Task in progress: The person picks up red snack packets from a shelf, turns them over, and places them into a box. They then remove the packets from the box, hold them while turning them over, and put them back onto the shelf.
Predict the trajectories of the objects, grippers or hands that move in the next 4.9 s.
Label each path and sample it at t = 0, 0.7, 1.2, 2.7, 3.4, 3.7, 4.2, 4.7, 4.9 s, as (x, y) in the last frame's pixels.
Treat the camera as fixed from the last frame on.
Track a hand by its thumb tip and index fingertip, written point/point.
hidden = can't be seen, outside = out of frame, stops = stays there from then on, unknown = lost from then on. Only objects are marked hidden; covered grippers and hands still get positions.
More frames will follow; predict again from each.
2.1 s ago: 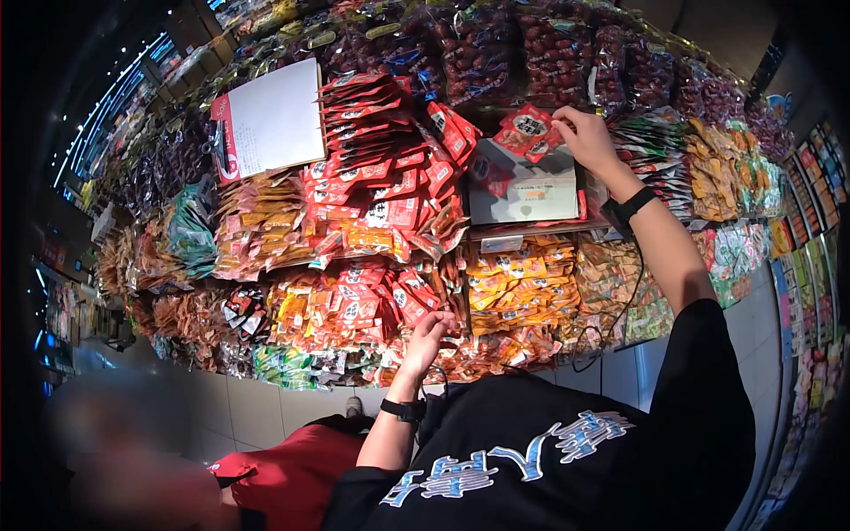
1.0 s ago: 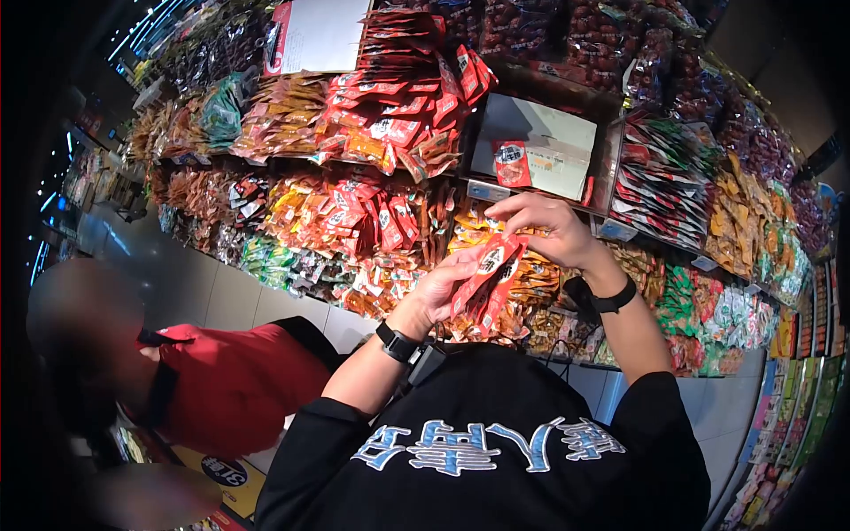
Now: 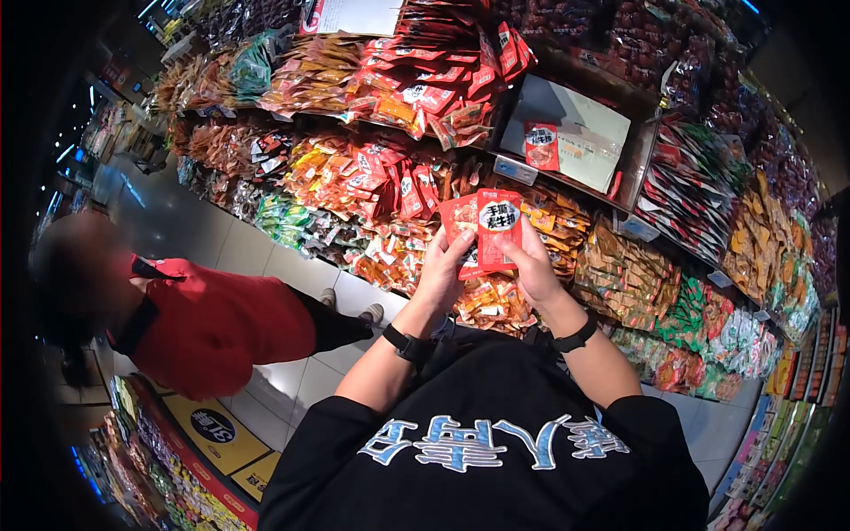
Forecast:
first bunch of red snack packets: (485, 231) (417, 209) (426, 224) (420, 225) (438, 228) (433, 230) (430, 231) (388, 232) (387, 229)
left hand: (465, 232)/(473, 218) (406, 216)/(418, 203) (394, 217)/(414, 221) (412, 227)/(416, 207) (416, 229)/(423, 217) (382, 212)/(411, 222) (403, 218)/(413, 217) (360, 201)/(400, 204) (378, 219)/(392, 203)
right hand: (499, 237)/(498, 205) (433, 215)/(435, 197) (447, 220)/(443, 209) (442, 231)/(442, 215) (473, 226)/(470, 210) (455, 223)/(452, 205) (455, 223)/(452, 207) (415, 270)/(394, 258) (416, 278)/(393, 264)

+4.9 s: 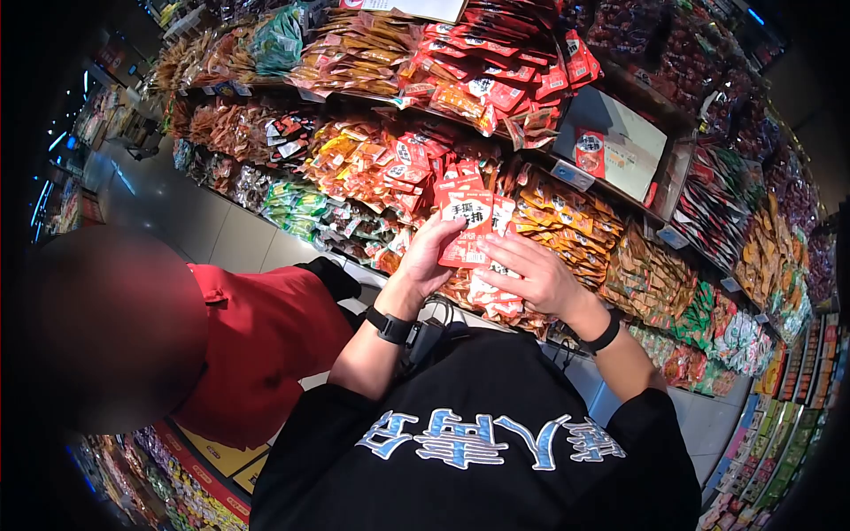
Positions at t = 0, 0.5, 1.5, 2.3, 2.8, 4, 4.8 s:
first bunch of red snack packets: (474, 231) (501, 220) (502, 222) (497, 217) (488, 218) (576, 190) (539, 246)
left hand: (462, 219)/(473, 202) (475, 220)/(479, 198) (487, 243)/(479, 203) (475, 225)/(471, 199) (480, 212)/(475, 191) (451, 187)/(490, 188) (545, 250)/(541, 226)
right hand: (508, 283)/(485, 269) (535, 217)/(529, 203) (526, 216)/(518, 200) (532, 207)/(519, 200) (516, 222)/(509, 206) (615, 187)/(610, 167) (552, 249)/(541, 224)

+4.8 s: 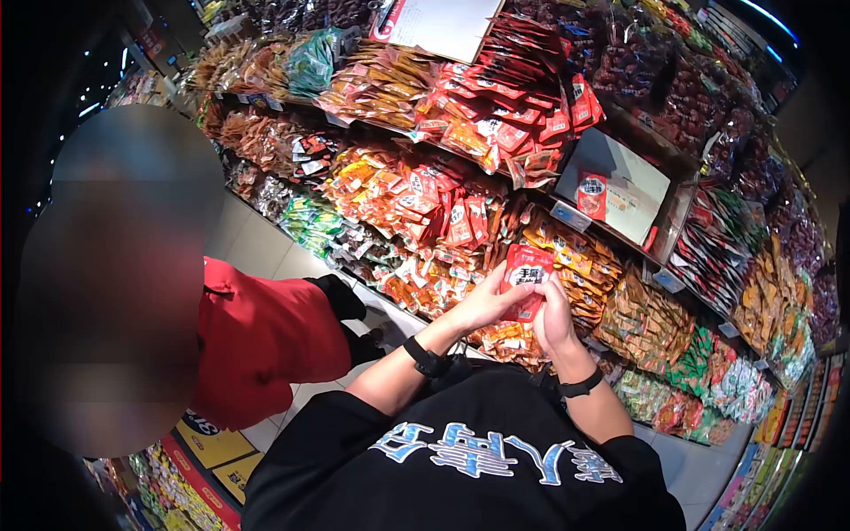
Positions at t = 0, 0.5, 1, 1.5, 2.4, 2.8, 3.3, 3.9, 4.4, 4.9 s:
first bunch of red snack packets: (526, 280) (484, 302) (517, 277) (408, 217) (427, 188) hidden hidden hidden hidden hidden
second bunch of red snack packets: hidden hidden hidden hidden hidden hidden hidden hidden (630, 121) (609, 197)
left hand: (531, 283)/(531, 262) (488, 299)/(483, 285) (518, 284)/(502, 260) (402, 216)/(398, 211) (406, 185)/(393, 199) (409, 200)/(392, 209) (420, 206)/(398, 206) (429, 217)/(404, 208) (439, 212)/(417, 198) (526, 227)/(542, 265)
right hand: (538, 283)/(530, 259) (700, 429)/(647, 428) (523, 294)/(525, 270) (476, 253)/(491, 218) (588, 239)/(586, 228) (617, 176)/(629, 178) (609, 134)/(612, 131) (620, 136)/(615, 134) (654, 138)/(650, 129) (635, 207)/(629, 198)

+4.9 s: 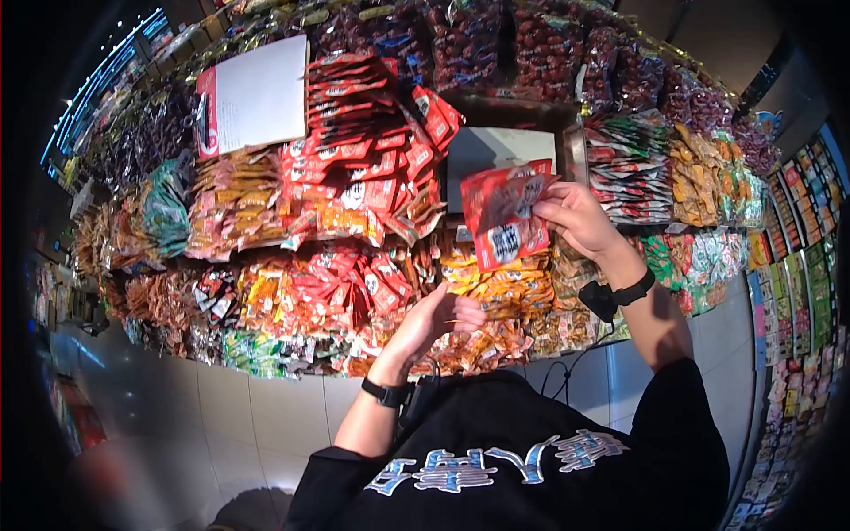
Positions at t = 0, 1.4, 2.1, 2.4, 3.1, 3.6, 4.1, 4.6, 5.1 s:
second bunch of red snack packets: (507, 212) (556, 352) (543, 354) (545, 348) (563, 335) (590, 295) (600, 307) (556, 357) (544, 361)
left hand: (442, 282)/(477, 305) (554, 362)/(532, 342) (536, 368)/(513, 344) (529, 377)/(508, 350) (527, 376)/(519, 365) (508, 370)/(509, 358) (507, 376)/(512, 358) (505, 367)/(510, 351) (491, 365)/(499, 362)
right hand: (540, 208)/(528, 202) (576, 347)/(561, 331) (565, 333)/(548, 318) (570, 329)/(554, 316) (583, 321)/(573, 305) (593, 303)/(591, 287) (606, 324)/(602, 303) (582, 344)/(570, 325) (572, 341)/(557, 325)

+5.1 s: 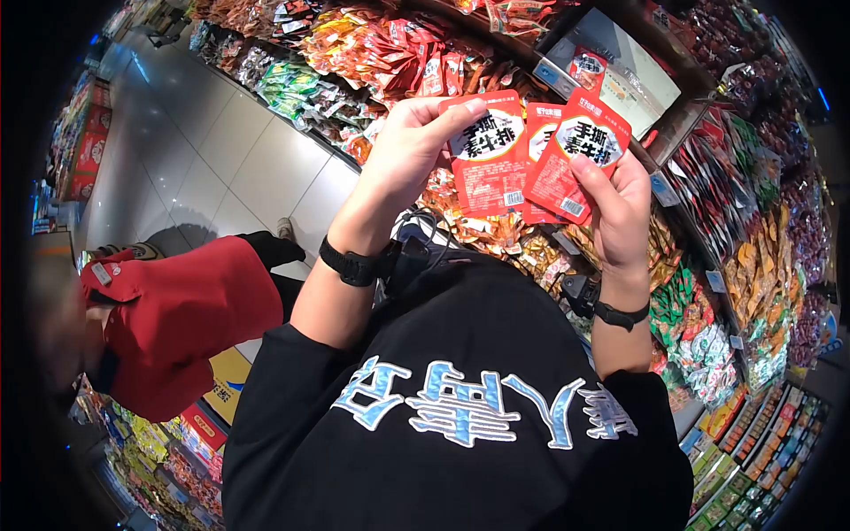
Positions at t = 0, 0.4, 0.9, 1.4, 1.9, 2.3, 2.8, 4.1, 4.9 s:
second bunch of red snack packets: (534, 157) (520, 150) (426, 148) (362, 24) (405, 26) (391, 27) hidden hidden hidden
left hand: (475, 103)/(486, 118) (464, 94)/(477, 129) (428, 139)/(425, 124) (363, 20)/(346, 23) (396, 30)/(374, 15) (385, 55)/(376, 39) (394, 63)/(387, 50) (392, 61)/(385, 55) (397, 64)/(392, 58)
right hand: (580, 156)/(576, 130) (546, 151)/(542, 127) (435, 157)/(434, 122) (499, 127)/(504, 118) (646, 61)/(649, 60) (668, 66)/(666, 60) (672, 70)/(667, 67) (662, 58)/(671, 71) (661, 60)/(667, 67)

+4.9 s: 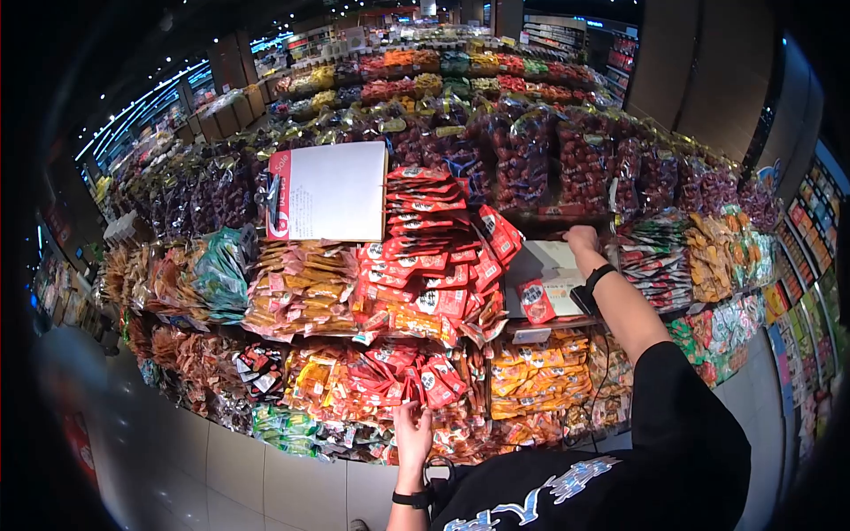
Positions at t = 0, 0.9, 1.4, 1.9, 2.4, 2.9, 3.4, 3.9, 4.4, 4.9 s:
pair of red snack packets: hidden (577, 377) (579, 411) (545, 419) (515, 422) (545, 402) (551, 416) (548, 412) (553, 420) (550, 426)
single red snack packet: hidden hidden hidden (575, 221) (593, 208) (588, 376) (616, 380) (580, 393) (587, 397) (587, 400)
left hand: (428, 412)/(416, 406) (540, 390)/(563, 375) (578, 422)/(567, 412) (536, 429)/(528, 421) (506, 430)/(501, 426) (561, 413)/(539, 397) (570, 429)/(545, 415) (565, 428)/(551, 410) (559, 431)/(553, 407) (546, 441)/(555, 416)
right hand: (564, 237)/(569, 235) (603, 380)/(592, 367) (599, 411)/(585, 393) (579, 229)/(579, 214) (603, 211)/(599, 210) (600, 378)/(605, 376) (623, 377)/(611, 375) (585, 404)/(590, 383) (591, 407)/(580, 395) (590, 409)/(579, 398)

